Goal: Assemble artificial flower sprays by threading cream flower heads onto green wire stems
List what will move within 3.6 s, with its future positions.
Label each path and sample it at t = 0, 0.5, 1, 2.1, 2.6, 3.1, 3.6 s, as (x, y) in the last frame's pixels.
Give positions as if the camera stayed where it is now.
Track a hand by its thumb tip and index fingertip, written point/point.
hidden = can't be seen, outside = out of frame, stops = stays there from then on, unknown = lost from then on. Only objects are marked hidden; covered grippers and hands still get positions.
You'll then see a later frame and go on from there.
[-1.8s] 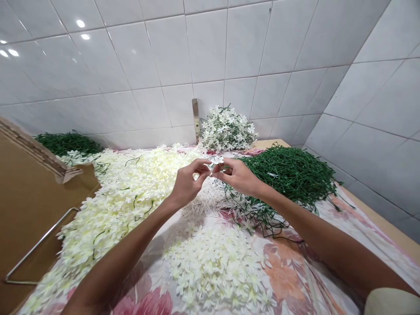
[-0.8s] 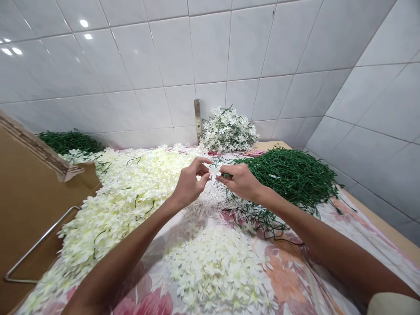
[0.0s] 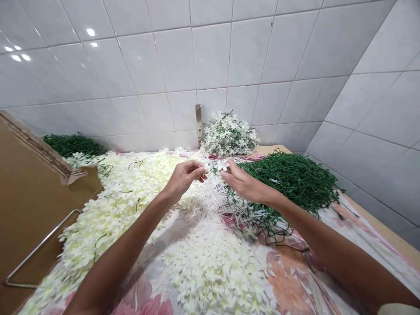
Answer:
white flower spray on green stem: (219, 167) (215, 174) (215, 180) (218, 181) (213, 182) stops
left hand: (209, 169)/(205, 171) (210, 171)/(208, 172) (216, 176)/(215, 179) (216, 179)/(215, 183) (212, 174)/(211, 177) (219, 175)/(212, 176) (216, 176)/(211, 178)
right hand: (219, 173)/(226, 176) (217, 175)/(220, 183) (213, 182)/(221, 194) (213, 188)/(226, 197) (214, 182)/(222, 191) stops

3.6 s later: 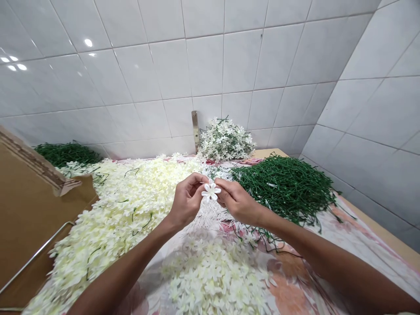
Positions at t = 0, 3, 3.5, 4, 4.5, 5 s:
small heap of cream flower heads: (217, 277) (217, 277) (217, 284) (212, 281) (208, 276) (217, 286)
right hand: (211, 189)/(220, 199) (278, 281)/(250, 241) outside/(224, 274) (227, 311)/(214, 261) (233, 298)/(221, 254) outside/(213, 265)

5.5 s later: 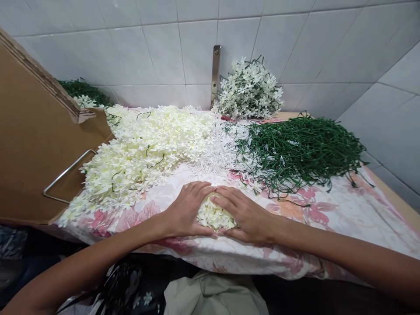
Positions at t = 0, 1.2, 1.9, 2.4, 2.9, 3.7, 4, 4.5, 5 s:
small heap of cream flower heads: (215, 213) (211, 206) (215, 190) (199, 139) (150, 85) hidden hidden hidden hidden
single cream flower head: hidden hidden hidden hidden (213, 190) (213, 190) (213, 190) (215, 186) (228, 185)
left hand: (217, 239)/(216, 188) (214, 235)/(216, 183) (222, 207)/(218, 172) (210, 154)/(205, 121) (159, 88)/(153, 74) (181, 180)/(179, 174) (175, 156)/(175, 159) (216, 190)/(210, 188) (244, 193)/(242, 190)
right hand: (219, 234)/(211, 200) (215, 232)/(209, 188) (219, 201)/(210, 177) (195, 151)/(193, 127) (150, 98)/(144, 78) (206, 137)/(209, 136) (219, 186)/(220, 180) (250, 185)/(253, 179) (262, 185)/(261, 190)

